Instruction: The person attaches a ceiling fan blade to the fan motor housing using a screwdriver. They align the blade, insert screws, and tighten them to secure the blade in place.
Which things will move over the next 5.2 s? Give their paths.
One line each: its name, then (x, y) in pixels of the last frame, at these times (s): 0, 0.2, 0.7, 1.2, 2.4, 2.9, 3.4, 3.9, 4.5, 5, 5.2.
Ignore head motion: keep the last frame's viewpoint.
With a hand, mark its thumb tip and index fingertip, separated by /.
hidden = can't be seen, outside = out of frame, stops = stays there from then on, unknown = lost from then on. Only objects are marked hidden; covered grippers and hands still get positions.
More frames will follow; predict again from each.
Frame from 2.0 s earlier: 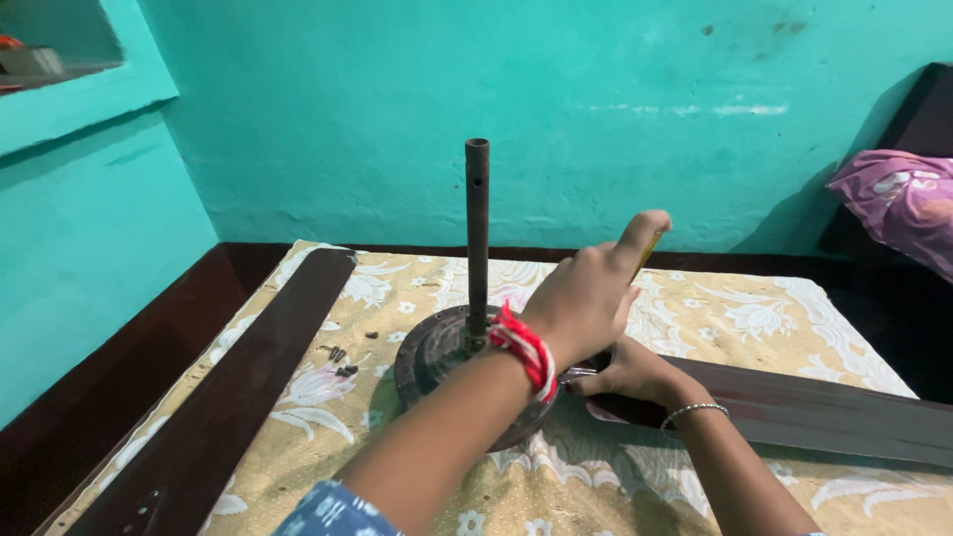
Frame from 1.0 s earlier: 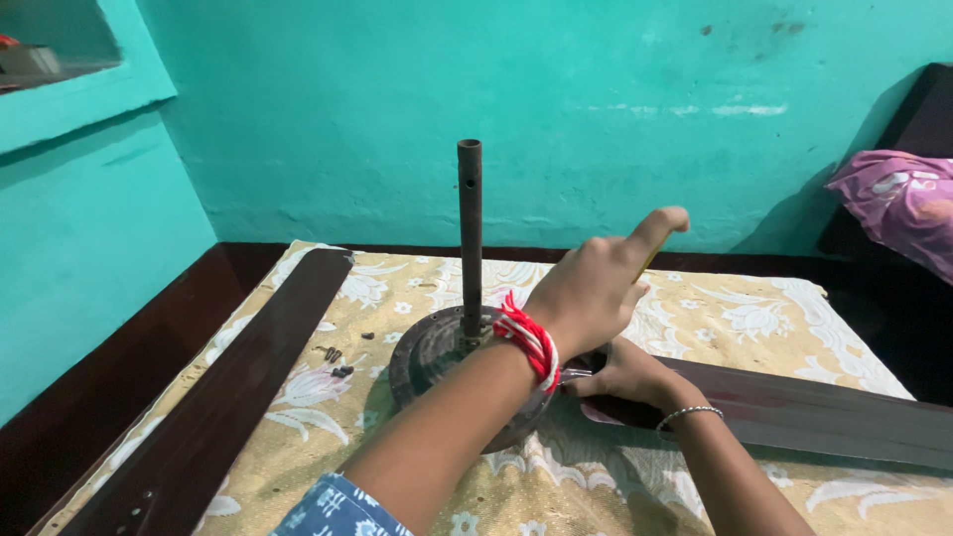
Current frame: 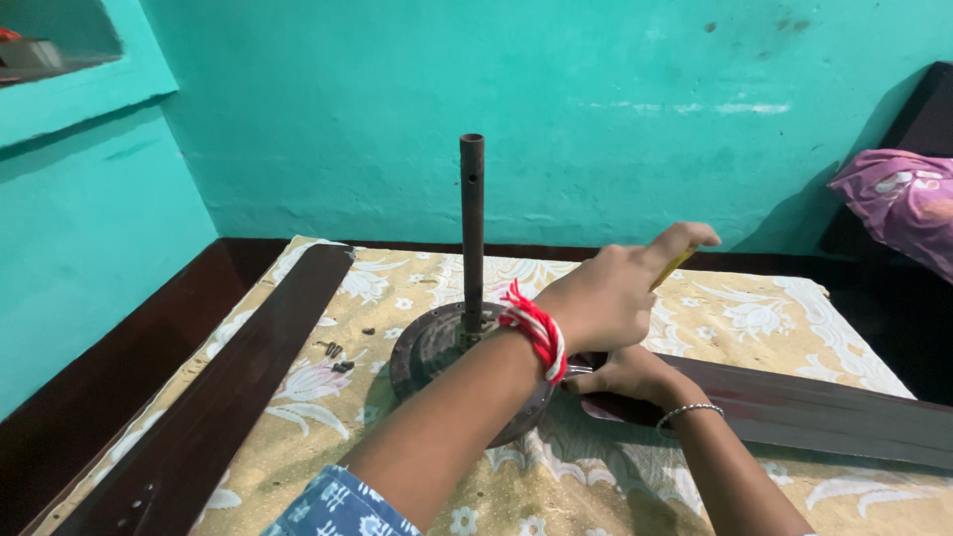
yellow-handled screwdriver: (660, 277) (641, 266) (620, 254) (585, 283) (611, 265) (545, 296) (539, 340) (577, 349) (605, 413) (572, 457) (572, 457)
dark brown fan blade: (789, 409) (789, 409) (792, 411) (792, 415) (789, 411) (778, 411) (774, 409) (776, 413) (607, 377) stops
left hand: (636, 298)/(701, 240) (649, 263)/(688, 203) (634, 259)/(661, 187) (609, 259)/(623, 196) (615, 276)/(622, 215) (550, 306)/(537, 265) (521, 356)/(521, 338) (536, 401)/(544, 359) (533, 466)/(549, 430) (480, 440)/(461, 405) (370, 341)/(357, 315)
right hand: (566, 392)/(563, 349) (568, 388)/(565, 354) (571, 390)/(560, 357) (576, 394)/(559, 361) (569, 387)/(568, 360) (571, 389)/(565, 348) (580, 368)/(577, 354) (577, 369)/(580, 352) (650, 309)/(649, 311) (497, 387)/(493, 369) (408, 395)/(400, 377)

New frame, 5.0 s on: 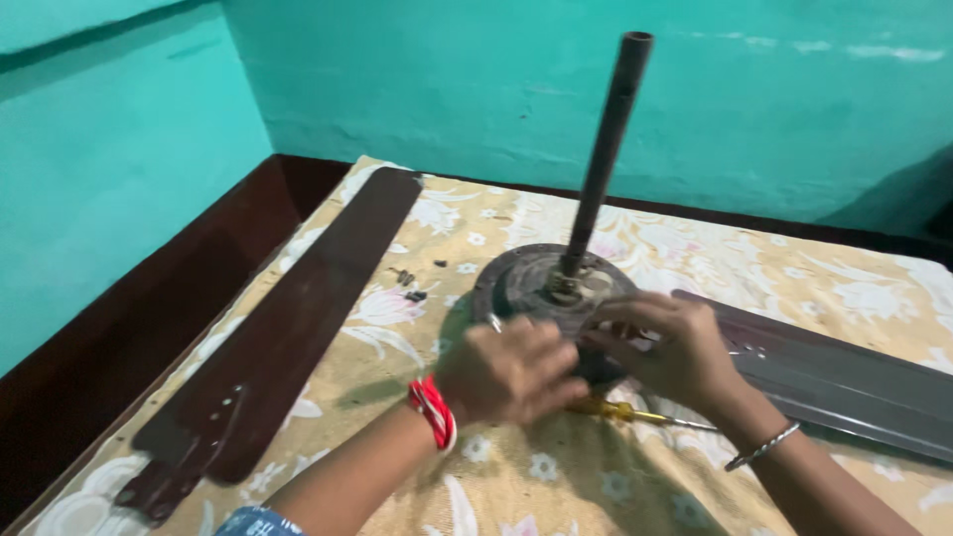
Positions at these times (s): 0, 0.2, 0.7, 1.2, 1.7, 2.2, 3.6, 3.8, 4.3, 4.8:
dark brown fan blade: (841, 381) (841, 381) (841, 381) (841, 381) (841, 381) (841, 381) outside (936, 390) (872, 338) (840, 285)
left hand: (578, 389)/(558, 351) (469, 274)/(454, 245) (345, 274)/(346, 267) (358, 283)/(355, 276) (367, 285)/(367, 272) (370, 275)/(375, 262) (782, 388)/(727, 308) (784, 398)/(728, 304) (782, 312)/(708, 303) (711, 282)/(656, 282)
right hand: (594, 337)/(592, 317) (504, 334)/(497, 315) (424, 266)/(423, 270) (449, 256)/(444, 251) (449, 252)/(447, 252) (429, 248)/(436, 237) (861, 362)/outside (890, 372)/outside (865, 354)/(877, 362) (812, 313)/(814, 301)

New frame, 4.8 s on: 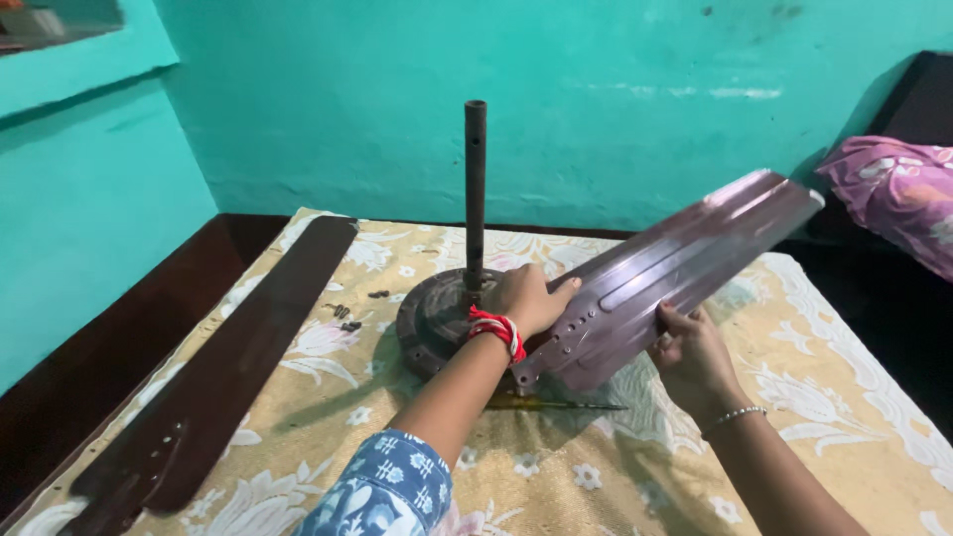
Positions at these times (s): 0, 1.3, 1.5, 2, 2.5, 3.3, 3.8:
dark brown fan blade: (666, 277) (260, 81) (218, 179) (242, 315) (236, 326) (232, 347) (232, 347)
left hand: (580, 286)/(544, 291) (154, 126)/(164, 182) (114, 189)/(125, 239) (151, 329)/(145, 362) (154, 353)/(137, 369) (384, 258)/(379, 254) (452, 262)/(475, 283)
right hand: (665, 305)/(667, 295) (290, 79)/(296, 96) (236, 160)/(243, 172) (229, 331)/(252, 348) (238, 341)/(284, 372) (498, 330)/(517, 340) (517, 415)/(522, 402)

